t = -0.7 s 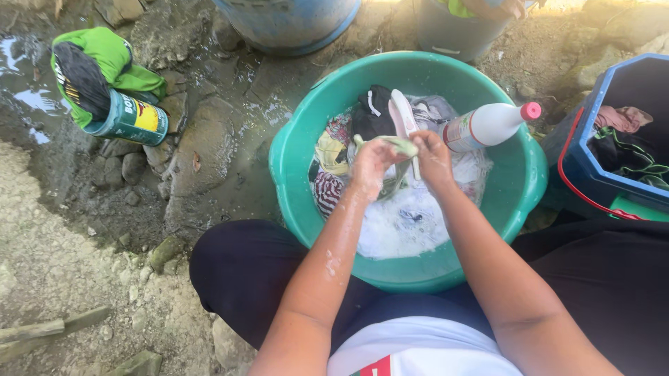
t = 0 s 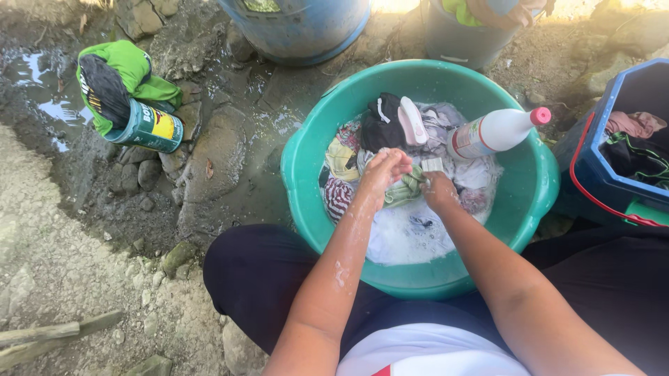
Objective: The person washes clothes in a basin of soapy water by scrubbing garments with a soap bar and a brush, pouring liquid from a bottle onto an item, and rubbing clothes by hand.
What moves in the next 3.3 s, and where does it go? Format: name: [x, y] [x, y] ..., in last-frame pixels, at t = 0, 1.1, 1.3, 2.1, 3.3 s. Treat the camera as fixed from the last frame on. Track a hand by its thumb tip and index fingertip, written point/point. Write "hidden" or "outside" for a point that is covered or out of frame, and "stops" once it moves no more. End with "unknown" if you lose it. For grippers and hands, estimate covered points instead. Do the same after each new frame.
small pale green garment: [406, 186] [423, 190] [434, 196] [456, 217] [407, 206]
left hand: [395, 153]/[401, 156] [415, 167]/[413, 163] [414, 177]/[403, 186] [423, 193]/[431, 201] [438, 190]/[438, 199]
right hand: [421, 186]/[423, 172] [432, 163]/[425, 164] [443, 180]/[452, 185] [402, 222]/[397, 215] [437, 164]/[441, 182]

